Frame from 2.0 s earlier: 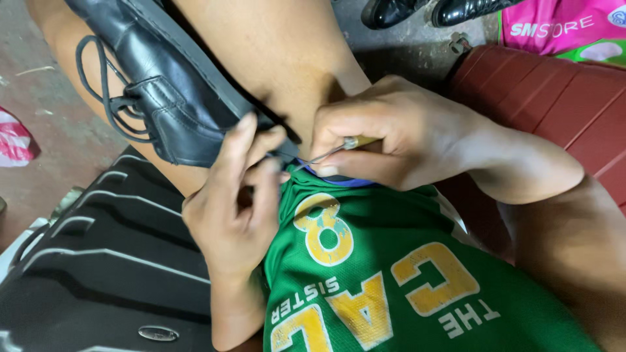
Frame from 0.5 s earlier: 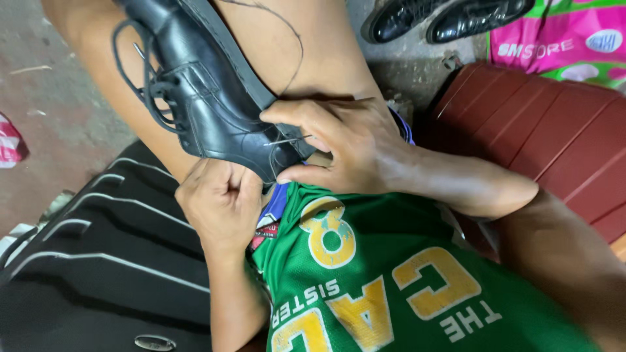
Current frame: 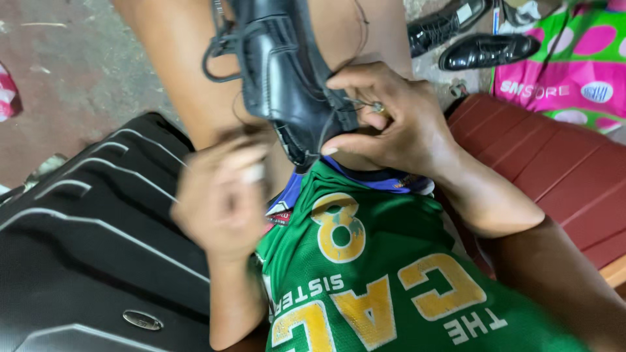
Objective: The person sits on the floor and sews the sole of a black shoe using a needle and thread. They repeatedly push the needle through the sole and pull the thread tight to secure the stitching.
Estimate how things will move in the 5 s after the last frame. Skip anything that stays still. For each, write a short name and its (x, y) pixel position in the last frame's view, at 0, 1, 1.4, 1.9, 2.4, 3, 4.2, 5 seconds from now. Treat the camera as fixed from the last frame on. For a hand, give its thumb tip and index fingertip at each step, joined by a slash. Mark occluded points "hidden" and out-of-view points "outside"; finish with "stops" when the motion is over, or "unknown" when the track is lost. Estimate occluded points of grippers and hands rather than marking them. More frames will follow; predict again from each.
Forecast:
black leather lace-up shoe: (284, 68) (258, 70) (249, 68) (249, 67) (247, 55) (248, 60) (255, 56) (248, 65)
sewing awl with yellowish handle: (375, 107) (346, 106) (402, 108) (366, 122) (325, 118) hidden hidden (339, 112)
dark sewing thread: (364, 29) (215, 144) (327, 43) (316, 83) (204, 137) (200, 134) (314, 46) (307, 37)
left hand: (242, 165)/(250, 152) (178, 158)/(182, 164) (268, 146)/(265, 153) (264, 145)/(255, 170) (282, 145)/(279, 147) (283, 146)/(279, 144) (299, 132)/(282, 159) (289, 134)/(287, 132)
right hand: (327, 150)/(337, 82) (307, 152)/(311, 82) (365, 153)/(359, 51) (343, 138)/(359, 119) (291, 125)/(312, 128) (381, 50)/(370, 59) (337, 140)/(342, 122) (356, 125)/(340, 110)

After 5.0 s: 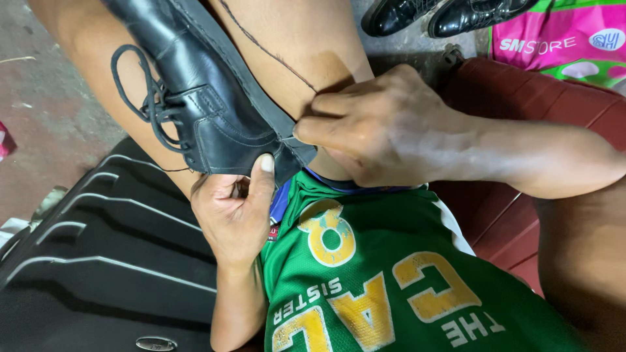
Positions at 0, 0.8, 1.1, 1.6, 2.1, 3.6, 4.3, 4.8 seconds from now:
black leather lace-up shoe: (210, 93) (209, 103) (201, 86) (205, 103) (214, 95) (204, 102) (194, 81) (190, 90)
sewing awl with yellowish handle: (308, 134) (308, 136) (316, 132) (330, 127) (300, 137) (382, 90) (344, 154) (366, 161)
dark sewing thread: (269, 54) (263, 66) (260, 56) (265, 72) (265, 62) (294, 85) (271, 57) (314, 125)
left hand: (265, 157)/(263, 155) (211, 194)/(200, 190) (232, 174)/(227, 179) (232, 184)/(224, 181) (225, 167)/(240, 159) (220, 181)/(219, 172) (270, 164)/(260, 168) (302, 171)/(255, 122)
right hand: (329, 144)/(308, 133) (302, 149)/(306, 136) (312, 157)/(300, 140) (320, 136)/(316, 126) (305, 152)/(307, 133) (335, 118)/(388, 83) (322, 203)/(320, 151) (331, 179)/(331, 167)

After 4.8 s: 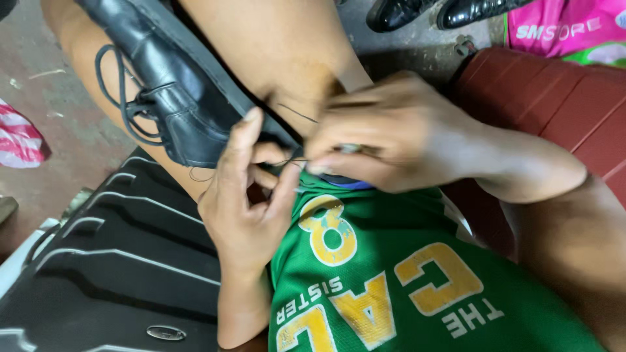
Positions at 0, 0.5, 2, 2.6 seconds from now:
black leather lace-up shoe: (181, 86) (183, 85) (211, 97) (204, 98)
sewing awl with yellowish handle: (347, 149) hidden (314, 129) hidden
dark sewing thread: (298, 115) (284, 91) (274, 50) (201, 170)
left hand: (293, 162)/(243, 115) (310, 160)/(192, 107) (241, 162)/(230, 153) (224, 163)/(225, 178)

